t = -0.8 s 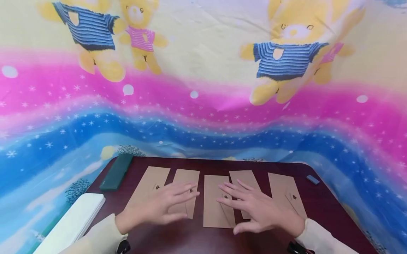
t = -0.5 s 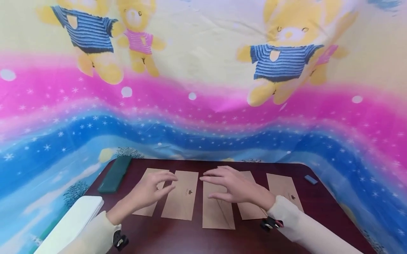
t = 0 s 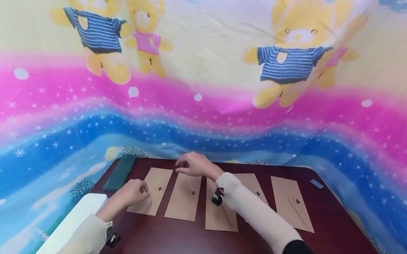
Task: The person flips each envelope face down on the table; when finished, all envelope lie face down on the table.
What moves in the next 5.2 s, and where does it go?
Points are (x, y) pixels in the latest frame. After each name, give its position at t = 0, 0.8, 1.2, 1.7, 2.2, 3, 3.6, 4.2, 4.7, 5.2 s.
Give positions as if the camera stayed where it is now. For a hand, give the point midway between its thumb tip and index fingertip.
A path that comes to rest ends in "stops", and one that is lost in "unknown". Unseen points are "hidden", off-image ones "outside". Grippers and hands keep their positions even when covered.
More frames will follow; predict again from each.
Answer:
left hand: (151, 194) (140, 211) (140, 210) (138, 210) (140, 215) (148, 217) (152, 194) (153, 197) stops
right hand: (177, 170) (169, 177) (170, 177) (172, 170) (168, 168) (157, 160) (156, 160) (157, 160) (159, 166) (161, 171)

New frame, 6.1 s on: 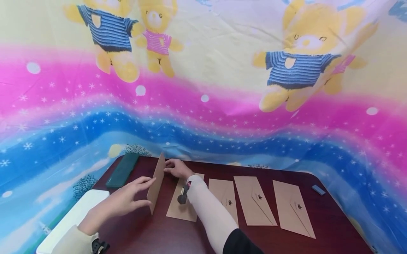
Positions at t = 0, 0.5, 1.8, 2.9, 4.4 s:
left hand: (154, 191) (148, 188) (136, 207) (143, 202) (176, 218)
right hand: (165, 168) (169, 164) (170, 169) (178, 167) (206, 175)

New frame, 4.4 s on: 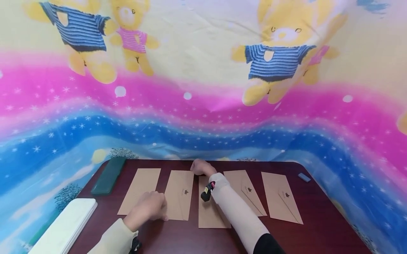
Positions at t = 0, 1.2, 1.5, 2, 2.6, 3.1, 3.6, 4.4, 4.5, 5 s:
brown paper envelope: (178, 195) (179, 192) (179, 190) (178, 188) (177, 188) (177, 188) (177, 187) stops
left hand: (166, 219) (167, 217) (171, 217) (175, 212) (177, 211) (180, 195) (181, 198) (179, 199) (179, 199) (175, 195)
right hand: (195, 173) (191, 168) (189, 165) (184, 161) (180, 160) (181, 159) (179, 157) (181, 172) (181, 172) (182, 169)

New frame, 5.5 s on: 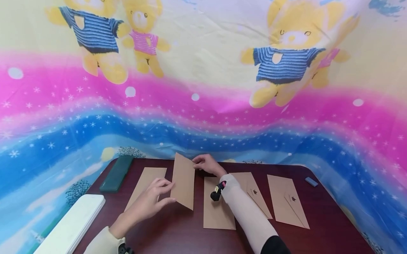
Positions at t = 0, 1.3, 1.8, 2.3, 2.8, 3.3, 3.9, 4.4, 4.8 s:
brown paper envelope: (183, 181) (181, 184) (179, 189) stops
left hand: (177, 192) (170, 197) (164, 210) (164, 214) (171, 207) (194, 203) (211, 223) (207, 227) (207, 228)
right hand: (194, 165) (195, 163) (190, 174) (189, 177) (192, 177) (222, 177) (227, 183) stops

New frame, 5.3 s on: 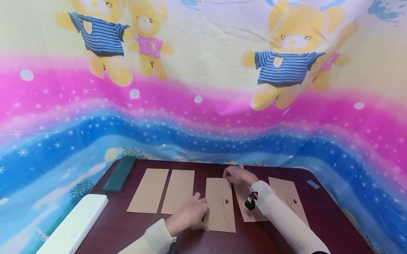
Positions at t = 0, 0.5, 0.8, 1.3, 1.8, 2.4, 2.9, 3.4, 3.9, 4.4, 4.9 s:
brown paper envelope: (220, 204) (220, 203) (220, 203) (217, 198) (211, 197) (213, 196) (214, 195) (214, 196) (216, 196) (214, 194) (215, 190)
left hand: (208, 228) (208, 228) (208, 227) (212, 220) (214, 218) (216, 206) (220, 207) (222, 207) (223, 208) (220, 208) (212, 205)
right hand: (227, 179) (230, 180) (229, 178) (222, 170) (215, 166) (215, 165) (213, 166) (214, 170) (214, 178) (214, 178) (221, 170)

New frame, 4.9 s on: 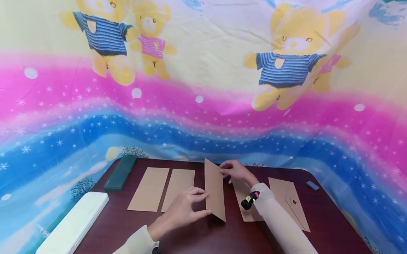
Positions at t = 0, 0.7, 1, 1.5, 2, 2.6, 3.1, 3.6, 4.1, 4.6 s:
left hand: (213, 204) (204, 209) (202, 208) (200, 213) (223, 208) (248, 224) (245, 218) stops
right hand: (222, 169) (223, 172) (222, 174) (219, 178) (246, 174) (254, 178) (255, 180) (258, 176) (255, 173) (251, 168)

